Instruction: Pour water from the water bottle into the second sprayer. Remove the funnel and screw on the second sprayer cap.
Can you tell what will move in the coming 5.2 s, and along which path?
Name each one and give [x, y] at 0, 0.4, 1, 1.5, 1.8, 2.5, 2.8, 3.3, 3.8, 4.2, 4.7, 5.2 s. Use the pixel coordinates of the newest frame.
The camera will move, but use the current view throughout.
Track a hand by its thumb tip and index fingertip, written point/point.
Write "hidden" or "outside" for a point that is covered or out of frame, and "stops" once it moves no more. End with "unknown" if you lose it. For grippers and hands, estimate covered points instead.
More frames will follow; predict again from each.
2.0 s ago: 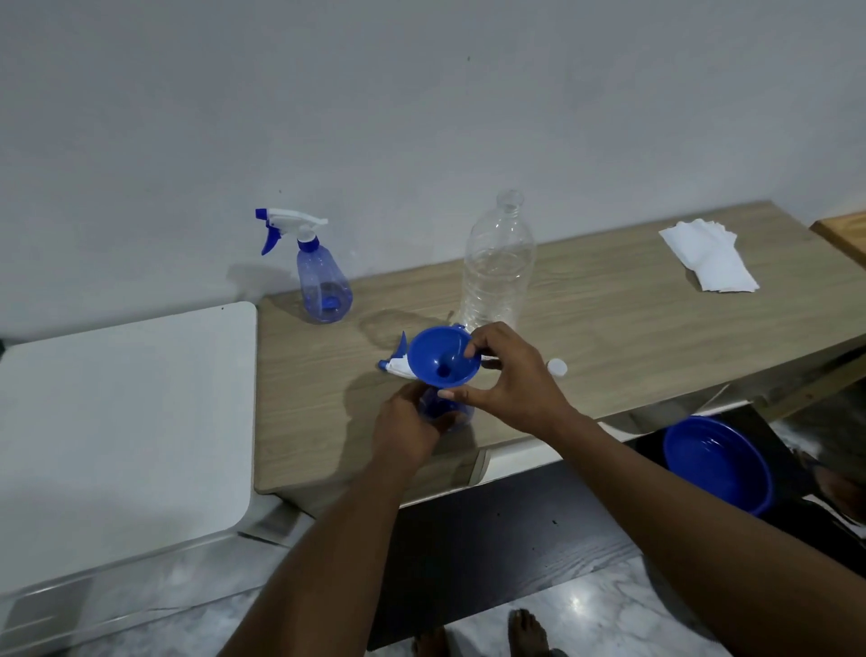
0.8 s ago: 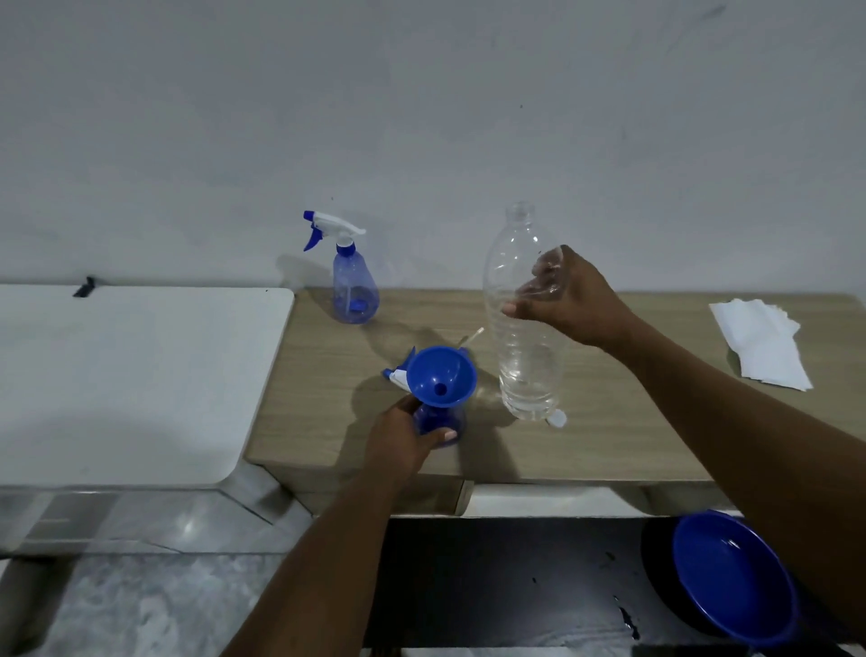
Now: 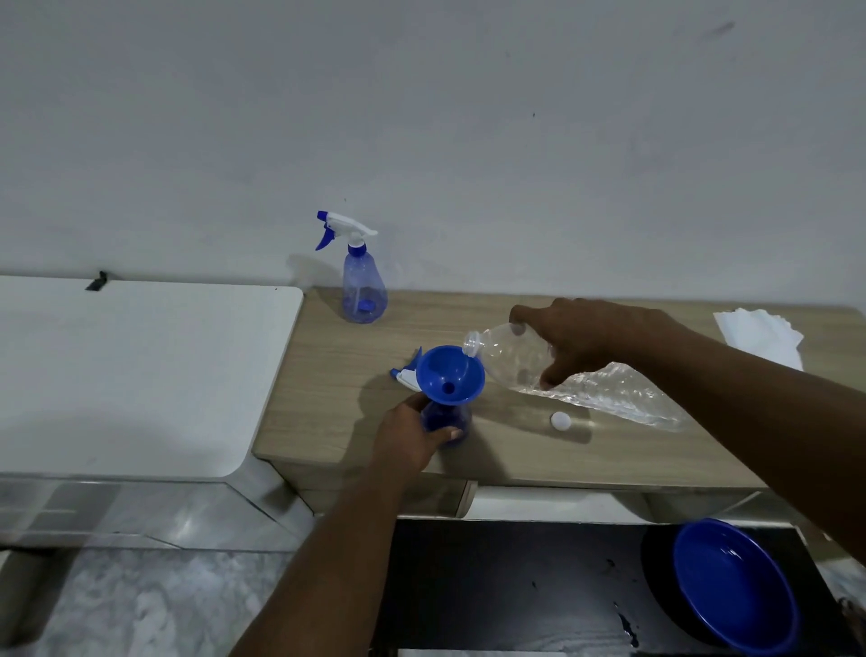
blue plastic funnel: [449, 375] [449, 375] [449, 375] [449, 375] [449, 375] [449, 375] [449, 375] [449, 375] [449, 375] [429, 371] [427, 356] [443, 382]
clear plastic water bottle: [575, 377] [579, 377] [579, 377] [580, 376] [580, 376] [572, 378] [558, 347] [522, 322] [525, 314] stops
round blue spray bottle body: [447, 421] [446, 422] [446, 420] [447, 420] [447, 420] [448, 420] [447, 419] [446, 420] [446, 418] [436, 424] [425, 418] [403, 408]
left hand: [460, 434]/[446, 402] [458, 433]/[444, 401] [462, 433]/[444, 400] [461, 433]/[442, 400] [462, 434]/[444, 399] [460, 431]/[443, 398] [463, 434]/[444, 401] [461, 432]/[443, 401] [456, 436]/[447, 411] [447, 431]/[437, 403] [438, 435]/[428, 395] [413, 428]/[406, 387]
right hand: [539, 385]/[518, 329] [550, 385]/[523, 330] [549, 386]/[517, 330] [551, 387]/[519, 332] [555, 387]/[521, 334] [535, 391]/[513, 329] [523, 347]/[533, 287] [497, 332]/[540, 276] [479, 352]/[530, 300] [410, 408]/[418, 341] [400, 386]/[420, 331] [443, 386]/[469, 385]

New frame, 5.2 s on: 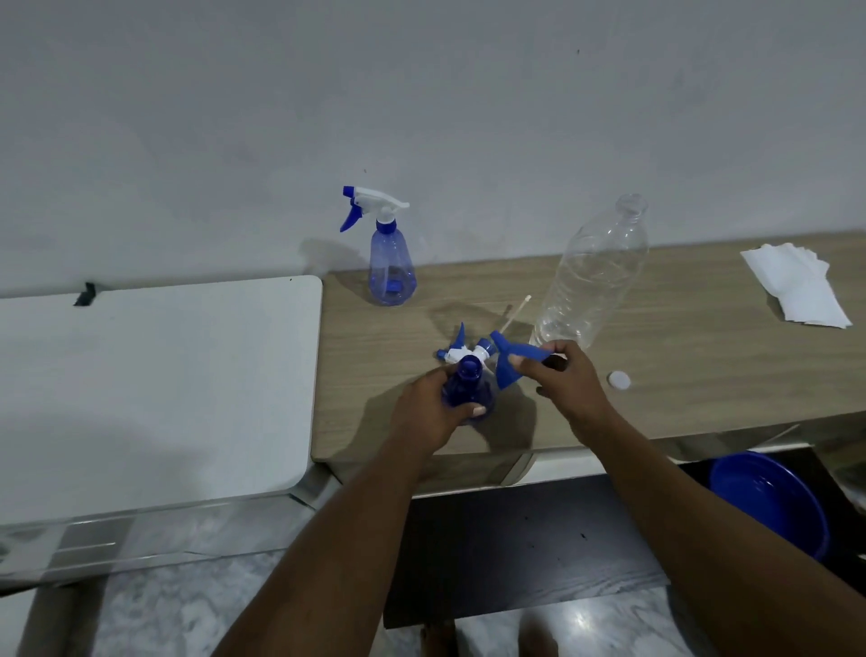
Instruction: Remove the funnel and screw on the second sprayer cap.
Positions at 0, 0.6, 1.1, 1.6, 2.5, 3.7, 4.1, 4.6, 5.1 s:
blue plastic funnel: [514, 359] [509, 393] [515, 408] stops
round blue spray bottle body: [468, 390] [445, 389] [426, 391] [448, 385] [461, 385] [457, 389] stops
white and blue trigger spray head: [464, 351] [464, 351] [460, 355] [474, 258] [447, 325] [447, 332] stops
left hand: [484, 410]/[465, 368] [462, 408]/[441, 369] [443, 412]/[419, 374] [468, 407]/[448, 367] [477, 402]/[459, 363] [479, 400]/[456, 372] [481, 400]/[461, 369] stops
right hand: [513, 362]/[537, 358] [493, 377]/[509, 353] [472, 367]/[465, 336] [496, 261]/[483, 244] [465, 335]/[454, 314] [444, 366]/[457, 335] [453, 367]/[459, 334] [450, 370]/[460, 338] [442, 368]/[462, 337]

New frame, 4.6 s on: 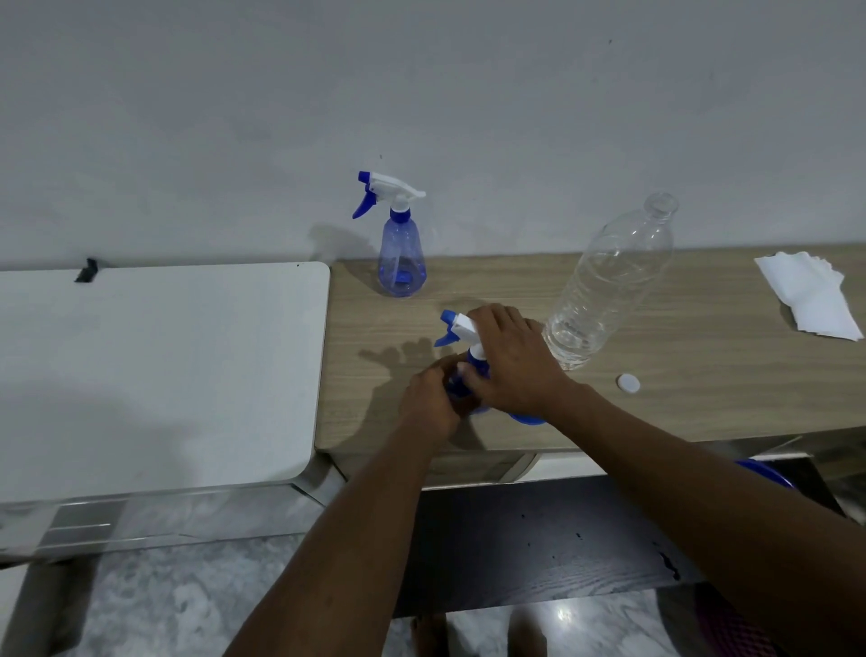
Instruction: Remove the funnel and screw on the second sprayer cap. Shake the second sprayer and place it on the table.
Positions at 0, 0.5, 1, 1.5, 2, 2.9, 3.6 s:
round blue spray bottle body: [463, 386] [466, 387] [479, 397] [550, 452] [567, 488] [503, 339] [470, 263]
white and blue trigger spray head: [463, 328] [466, 328] [470, 327] [508, 341] [507, 385] [480, 243] [468, 216]
left hand: [491, 399]/[474, 367] [491, 398]/[473, 365] [499, 408]/[478, 376] [446, 409]/[442, 389] [368, 387]/[379, 378] [367, 334]/[380, 327] [395, 288]/[397, 286]
right hand: [462, 366]/[473, 333] [453, 363]/[475, 332] [463, 359]/[485, 340] [489, 360]/[476, 336] [494, 402]/[488, 401] [460, 261]/[484, 262] [477, 227]/[475, 216]

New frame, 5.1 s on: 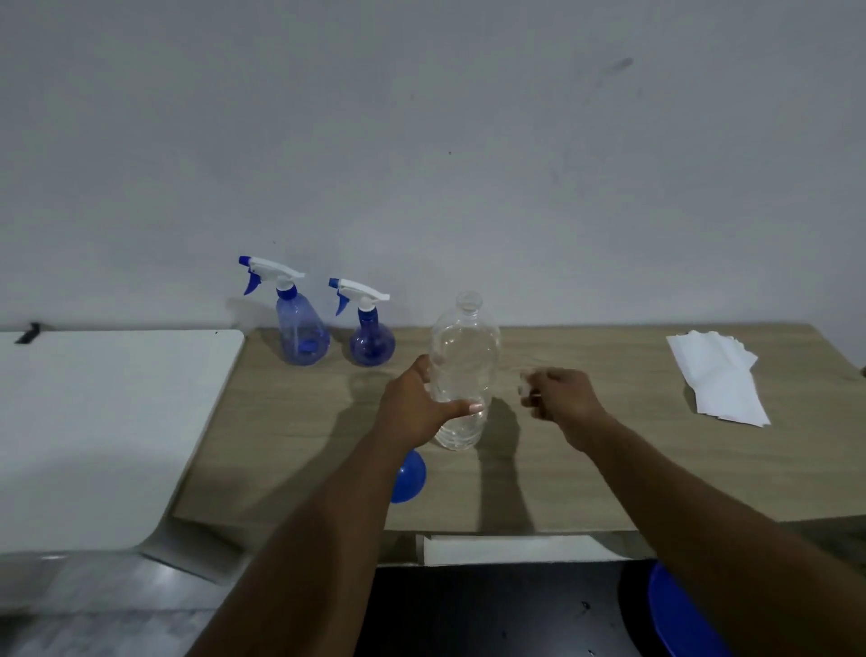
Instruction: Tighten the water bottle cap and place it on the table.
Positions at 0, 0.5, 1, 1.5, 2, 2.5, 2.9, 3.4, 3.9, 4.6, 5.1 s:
blue plastic funnel: [407, 475] [407, 475] [407, 475] [407, 475] [407, 475] [397, 472] [406, 446] [437, 352] [442, 351] [433, 349] [433, 349]
clear plastic water bottle: [464, 371] [468, 369] [467, 371] [472, 371] [477, 373] [485, 371] [486, 359] [493, 282] [490, 284] stops
white bottle cap: [526, 386] [478, 295] [478, 301] [483, 300] [486, 303] [497, 297] [499, 273] [503, 206] [499, 214] stops
left hand: [483, 407]/[448, 368] [492, 407]/[454, 365] [492, 403]/[457, 367] [497, 402]/[460, 365] [497, 408]/[464, 365] [394, 474]/[392, 444] [403, 424]/[402, 414] [422, 332]/[428, 325] [432, 329]/[432, 316] [427, 331]/[426, 309] [422, 305]/[418, 270]
right hand: [525, 380]/[519, 388] [473, 288]/[472, 290] [443, 301]/[494, 300] [453, 307]/[492, 288] [458, 301]/[513, 300] [466, 306]/[490, 293] [469, 281]/[496, 276] [476, 215]/[498, 210] [479, 228]/[491, 210] [468, 304]/[471, 280] [454, 286]/[457, 246]

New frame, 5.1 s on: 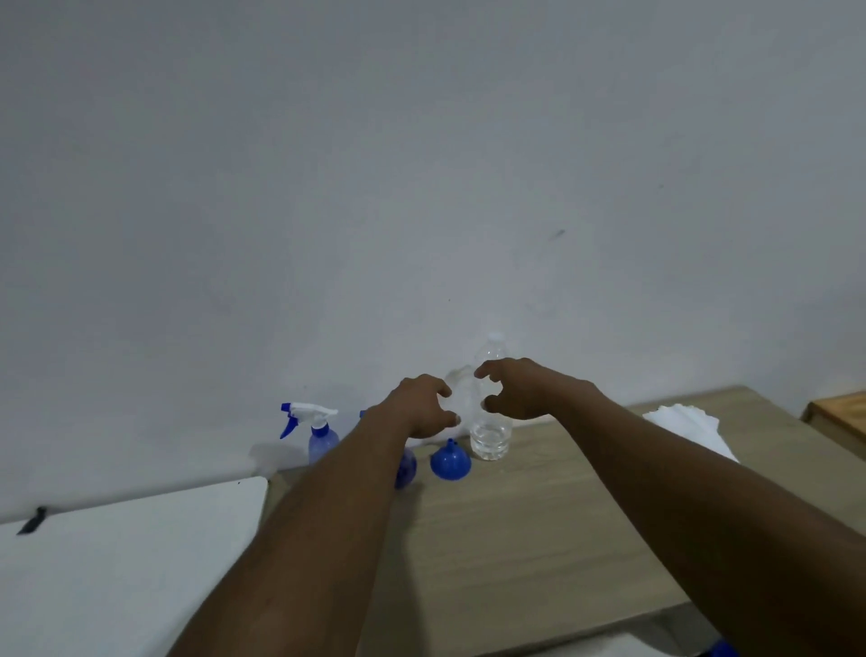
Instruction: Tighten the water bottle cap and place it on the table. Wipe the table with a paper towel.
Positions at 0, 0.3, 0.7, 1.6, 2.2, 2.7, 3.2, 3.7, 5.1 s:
white paper towel sheet: [690, 428] [690, 428] [690, 428] [690, 428] [707, 435] [703, 428] [690, 424] [661, 448] [444, 516]
left hand: [461, 421]/[447, 393] [508, 417]/[489, 388] [671, 455]/[644, 423] [703, 459]/[680, 451] [708, 456]/[677, 455] [685, 442]/[682, 439] [668, 426]/[664, 416] [619, 441]/[624, 435] [417, 539]/[409, 514]
right hand: [485, 402]/[478, 369] [541, 400]/[531, 370] [731, 435]/[717, 410] [791, 469]/[781, 455] [746, 443]/[729, 435] [732, 459]/[716, 455] [723, 466]/[715, 460] [718, 466]/[720, 462] [476, 506]/[477, 503]

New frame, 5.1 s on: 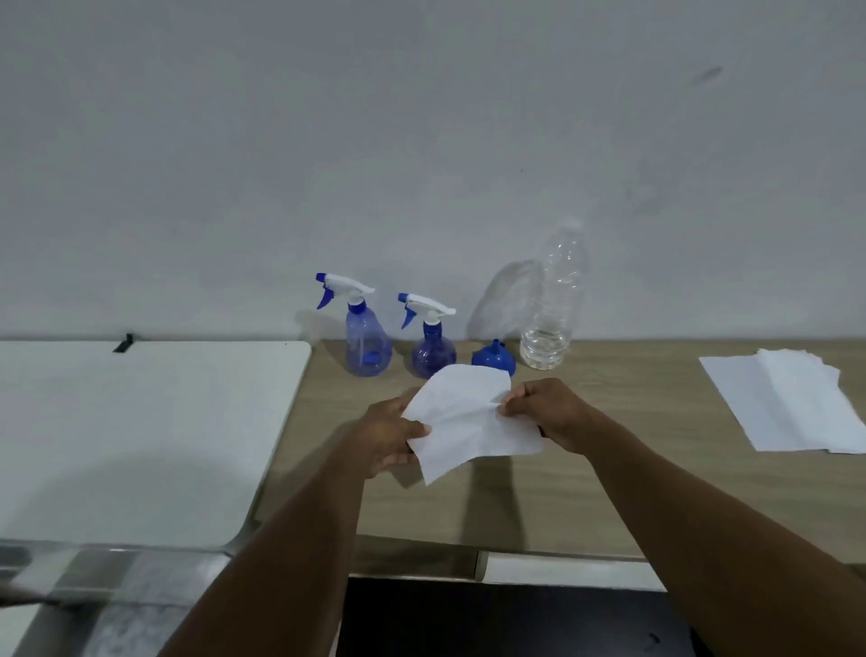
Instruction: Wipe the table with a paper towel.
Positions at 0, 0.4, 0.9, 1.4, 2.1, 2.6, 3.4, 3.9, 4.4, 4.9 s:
white paper towel sheet: [467, 417] [424, 466] [358, 374] [359, 406] [379, 392] [382, 387] [498, 427] [328, 412] [337, 459] [580, 465]
left hand: [434, 433]/[432, 407] [384, 450]/[385, 444] [323, 382]/[320, 377] [319, 441]/[328, 425] [316, 439]/[320, 411] [342, 413]/[344, 400] [345, 438]/[354, 453] [252, 427]/[262, 440] [303, 437]/[314, 450] [458, 482]/[462, 492]
right hand: [504, 414]/[506, 411] [462, 433]/[460, 436] [411, 368]/[402, 365] [388, 426]/[394, 410] [359, 414]/[364, 390] [383, 413]/[377, 391] [452, 447]/[492, 425] [287, 438]/[332, 408] [330, 519]/[340, 468] [556, 513]/[568, 469]

